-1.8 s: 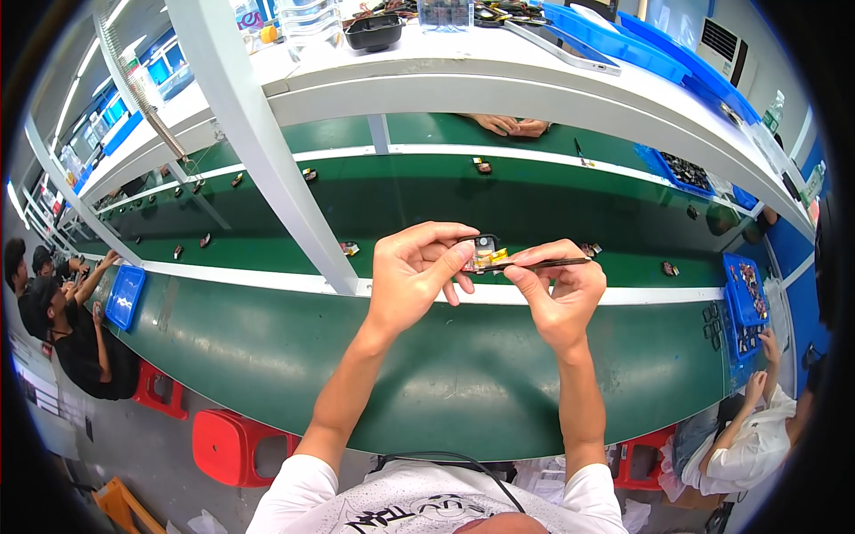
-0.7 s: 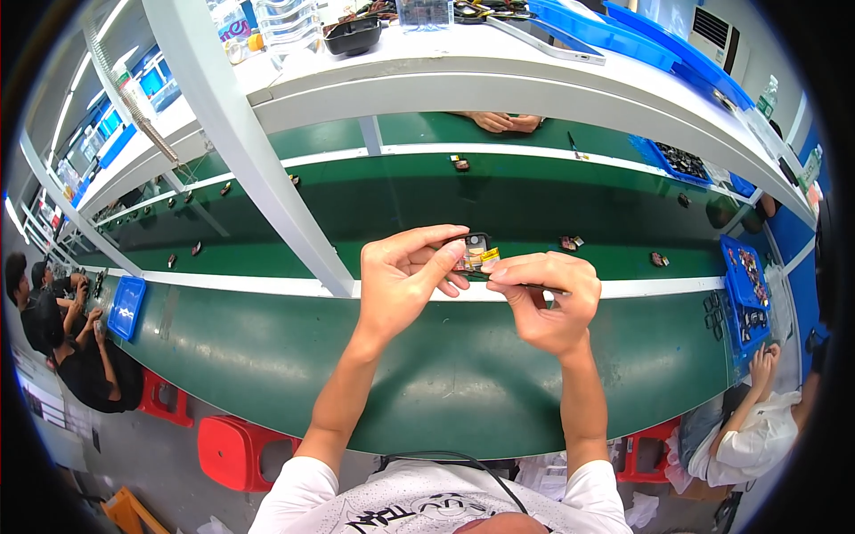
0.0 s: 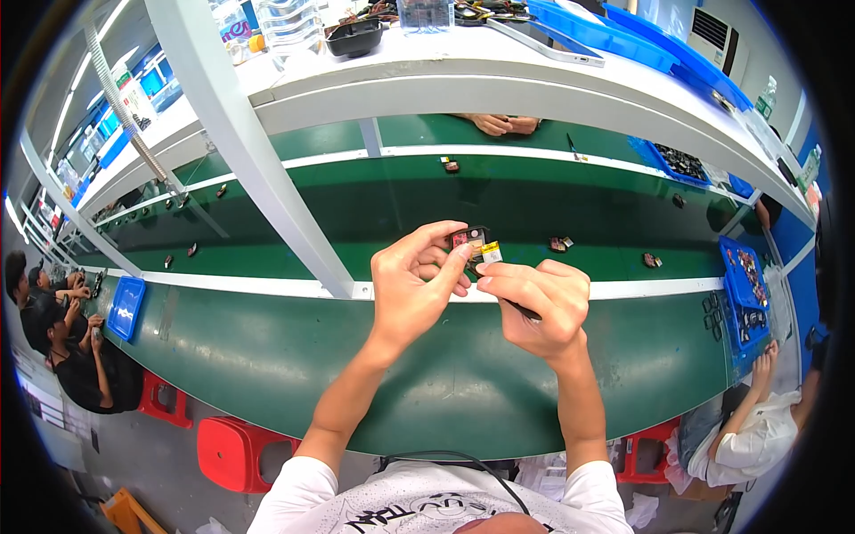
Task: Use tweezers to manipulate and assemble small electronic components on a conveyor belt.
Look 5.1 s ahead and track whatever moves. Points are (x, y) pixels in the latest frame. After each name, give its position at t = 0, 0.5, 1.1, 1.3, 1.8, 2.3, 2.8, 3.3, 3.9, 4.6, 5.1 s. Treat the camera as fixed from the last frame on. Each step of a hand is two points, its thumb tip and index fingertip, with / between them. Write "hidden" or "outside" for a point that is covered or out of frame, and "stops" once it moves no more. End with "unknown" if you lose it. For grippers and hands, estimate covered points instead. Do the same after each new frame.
black tweezers: (521, 307) (544, 265) (695, 249) (681, 254) (677, 245) (623, 236) (530, 257) (542, 253) (514, 236) (513, 229) (511, 230)
small black electronic module with yellow-taped battery: (472, 248) (455, 227) (387, 241) stops
small black electronic module with yellow-taped battery: (560, 244) (560, 244) (560, 244) (560, 244) (520, 247) (318, 285) (232, 189) (431, 163) (543, 229) (541, 239) (534, 235)
left hand: (467, 249)/(463, 227) (444, 229)/(443, 216) (442, 219)/(439, 210) (524, 239)/(522, 236) (525, 243)/(519, 241) (483, 220)/(484, 214) (462, 232)/(462, 216) (471, 236)/(471, 219) (441, 225)/(444, 211) (436, 216)/(443, 207) (434, 214)/(441, 206)
right hand: (506, 277)/(492, 282) (531, 255)/(536, 251) (689, 247)/(709, 233) (672, 258)/(697, 244) (670, 244)/(682, 229) (607, 235)/(615, 219) (510, 259)/(521, 251) (510, 253)/(519, 245) (485, 243)/(493, 237) stops

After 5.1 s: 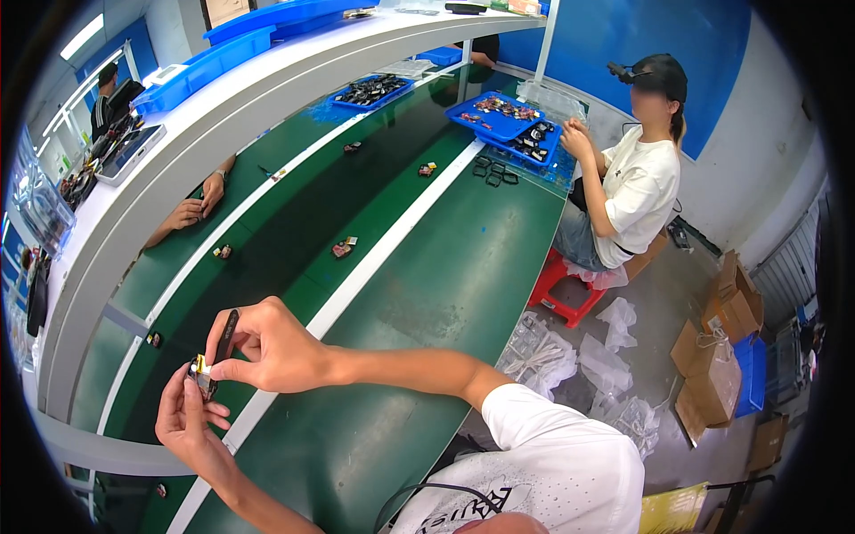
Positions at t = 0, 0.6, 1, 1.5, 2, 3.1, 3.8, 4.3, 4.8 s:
black tweezers: (223, 344) (223, 342) (223, 342) (226, 337) (230, 334) (252, 333) (252, 339) (255, 346) (257, 353)
small black electronic module with yellow-taped battery: (200, 375) (198, 370) (198, 370) (197, 371) (201, 369) (126, 475) (127, 481) (122, 489) (120, 497)
right hand: (217, 371)/(219, 360) (218, 369)/(218, 356) (217, 368)/(218, 356) (217, 368)/(218, 355) (223, 367)/(223, 353) (244, 357)/(241, 343) (242, 358)/(241, 345) (244, 365)/(244, 354) (245, 371)/(242, 362)

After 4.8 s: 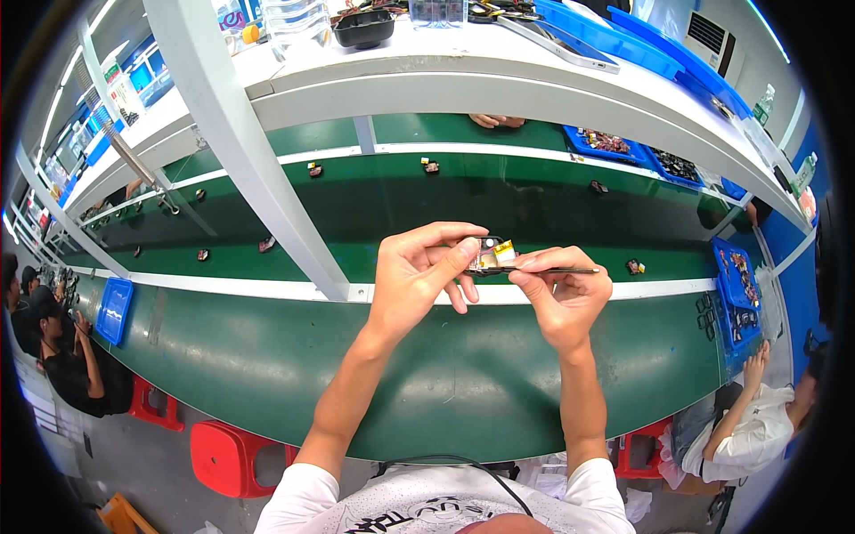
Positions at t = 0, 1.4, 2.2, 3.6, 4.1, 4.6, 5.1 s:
black tweezers: (541, 270) (541, 284) (531, 296) (538, 262) (555, 266) (571, 253) (547, 251)
small black electronic module with yellow-taped battery: (490, 254) (504, 256) (495, 245) (403, 237) (376, 243) stops
small black electronic module with yellow-taped battery: (662, 273) (662, 273) (662, 273) (662, 273) (494, 270) (518, 236) (492, 233)
left hand: (473, 241)/(486, 232) (473, 244)/(480, 231) (478, 245)/(476, 227) (393, 230)/(390, 228) (440, 252)/(431, 249) (475, 226)/(473, 212) (479, 229)/(477, 211)
right hand: (512, 269)/(523, 263) (505, 277)/(514, 275) (504, 274)/(503, 280) (521, 258)/(530, 259) (535, 259)/(546, 259) (545, 252)/(559, 243) (523, 251)/(532, 246)

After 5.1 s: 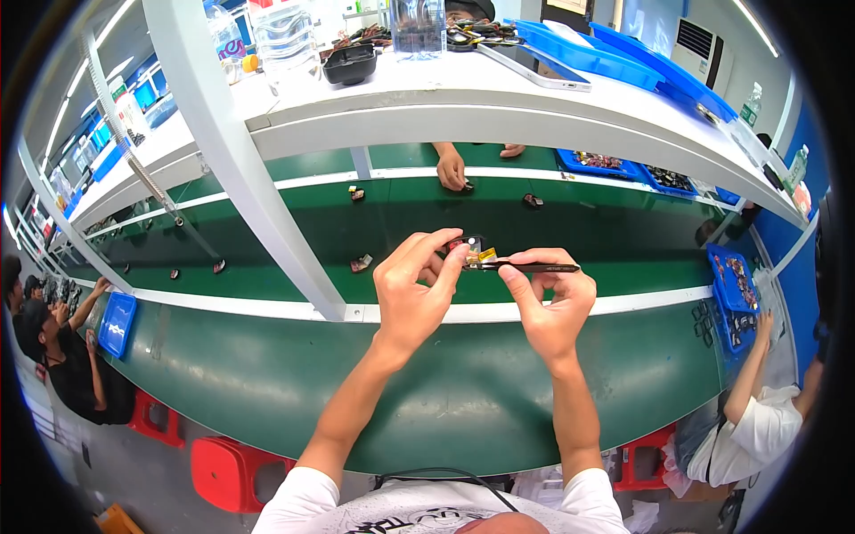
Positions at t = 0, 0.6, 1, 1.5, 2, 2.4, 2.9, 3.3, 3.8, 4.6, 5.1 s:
black tweezers: (526, 267) (532, 260) (533, 258) (531, 259) (534, 259) (530, 275) (527, 286) (525, 287) (525, 291) (524, 290) (520, 300)
small black electronic module with yellow-taped battery: (470, 252) (492, 255) (499, 256) (502, 255) (508, 260) (493, 259) (469, 262) (467, 256) (470, 254) (478, 242) (472, 246)
left hand: (462, 249)/(459, 232) (468, 256)/(468, 238) (473, 259)/(473, 239) (472, 258)/(472, 240) (474, 260)/(473, 244) (464, 252)/(470, 240) (461, 254)/(464, 239) (461, 256)/(465, 243) stops
right hand: (503, 269)/(511, 263) (507, 264)/(513, 256) (511, 259)/(517, 251) (507, 263)/(514, 254) (511, 264)/(515, 254) (500, 273)/(509, 268) (497, 279)/(504, 279) (496, 281)/(504, 279) (497, 285)/(508, 284) (495, 286)/(504, 280) (493, 293)/(497, 293)

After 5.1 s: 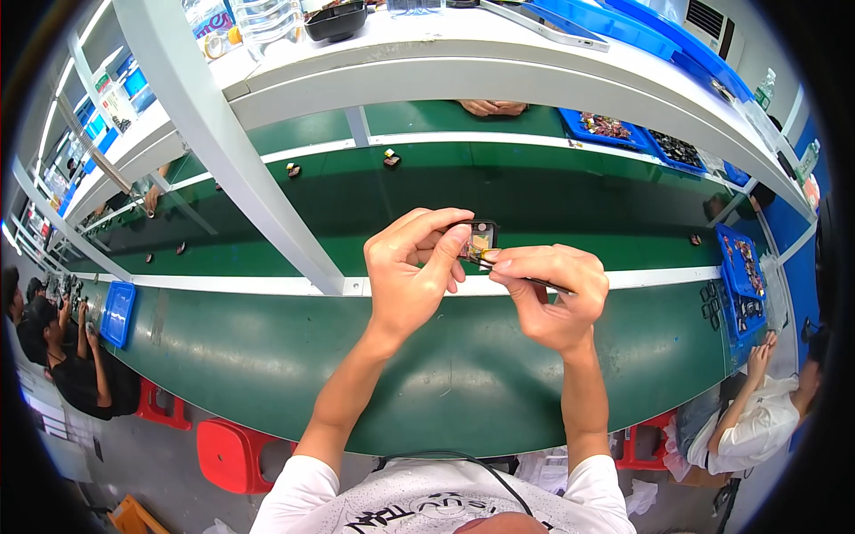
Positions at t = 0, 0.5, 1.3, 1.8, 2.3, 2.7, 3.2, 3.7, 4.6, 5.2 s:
black tweezers: (529, 278) (520, 306) (564, 253) (589, 259) (594, 245) (569, 234) (541, 238) (528, 237) (531, 224) (540, 220)
small black electronic module with yellow-taped battery: (480, 242) (489, 250) (418, 242) (367, 246) stops
small black electronic module with yellow-taped battery: hidden hidden (490, 267) (450, 268) (433, 258) (389, 252) (436, 218) (450, 225) (458, 226) (451, 228)
left hand: (465, 228)/(469, 216) (471, 233)/(474, 222) (405, 234)/(404, 231) (453, 250)/(443, 248) (452, 225)/(447, 221) (457, 199)/(455, 194) (457, 210)/(459, 195) (462, 218)/(464, 202) (467, 220)/(470, 204) (474, 218)/(475, 200)
right hand: (499, 268)/(504, 269) (514, 289)/(498, 285) (541, 249)/(556, 243) (566, 247)/(580, 238) (575, 239)/(583, 225) (548, 230)/(553, 218) (514, 239)/(520, 234) (506, 237)/(514, 230) (510, 225)/(516, 217) (513, 226)/(520, 214)

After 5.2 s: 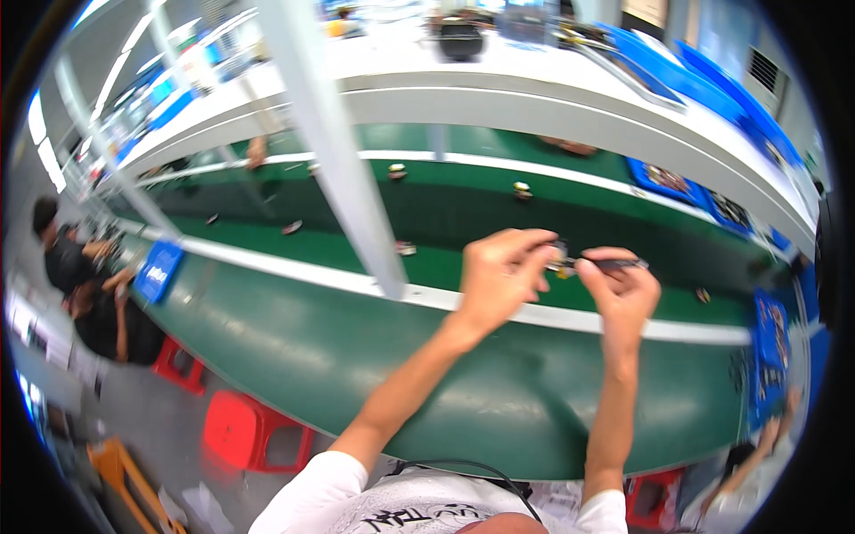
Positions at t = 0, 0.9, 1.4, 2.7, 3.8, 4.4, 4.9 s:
black tweezers: (608, 263) (635, 250) (648, 251) (593, 277) (652, 307) (654, 348) (625, 335)
small black electronic module with yellow-taped battery: (560, 258) (501, 260) (499, 257) (550, 248) (534, 258) (532, 258) (491, 261)
left hand: (551, 251)/(553, 234) (543, 225)/(541, 218) (537, 224)/(539, 219) (529, 243)/(531, 230) (553, 233)/(554, 228) (546, 231)/(549, 220) (531, 224)/(533, 215)
right hand: (583, 264)/(591, 254) (636, 250)/(637, 237) (646, 252)/(649, 237) (574, 274)/(583, 267) (670, 278)/(655, 265) (677, 320)/(615, 293) (678, 295)/(595, 291)

